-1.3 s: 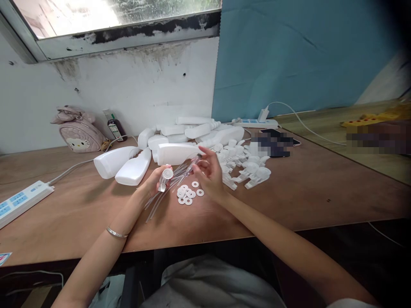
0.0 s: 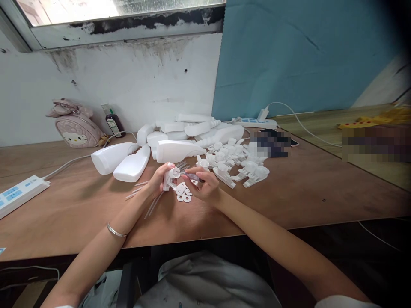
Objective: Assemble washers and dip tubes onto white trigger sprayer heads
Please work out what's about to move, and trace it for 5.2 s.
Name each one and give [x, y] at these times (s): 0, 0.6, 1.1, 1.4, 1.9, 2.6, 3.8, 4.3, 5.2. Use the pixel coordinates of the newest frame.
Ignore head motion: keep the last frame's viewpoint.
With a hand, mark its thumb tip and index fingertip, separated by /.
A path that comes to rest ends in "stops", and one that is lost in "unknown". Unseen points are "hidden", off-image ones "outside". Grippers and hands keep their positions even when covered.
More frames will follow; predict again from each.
clear pen-like tool: [193, 177] [191, 192] [190, 190] [194, 184] [196, 178] [193, 186] [197, 176] stops
left hand: [175, 166]/[174, 170] [168, 164]/[170, 164] [169, 164]/[169, 167] [168, 162]/[169, 168] [170, 163]/[169, 169] [170, 165]/[170, 169] [170, 167]/[170, 171] [170, 166]/[170, 170] [174, 173]/[172, 178]
right hand: [185, 179]/[189, 179] [182, 183]/[179, 184] [180, 184]/[175, 184] [181, 179]/[178, 178] [180, 174]/[180, 175] [181, 182]/[177, 182] [182, 174]/[182, 175] stops

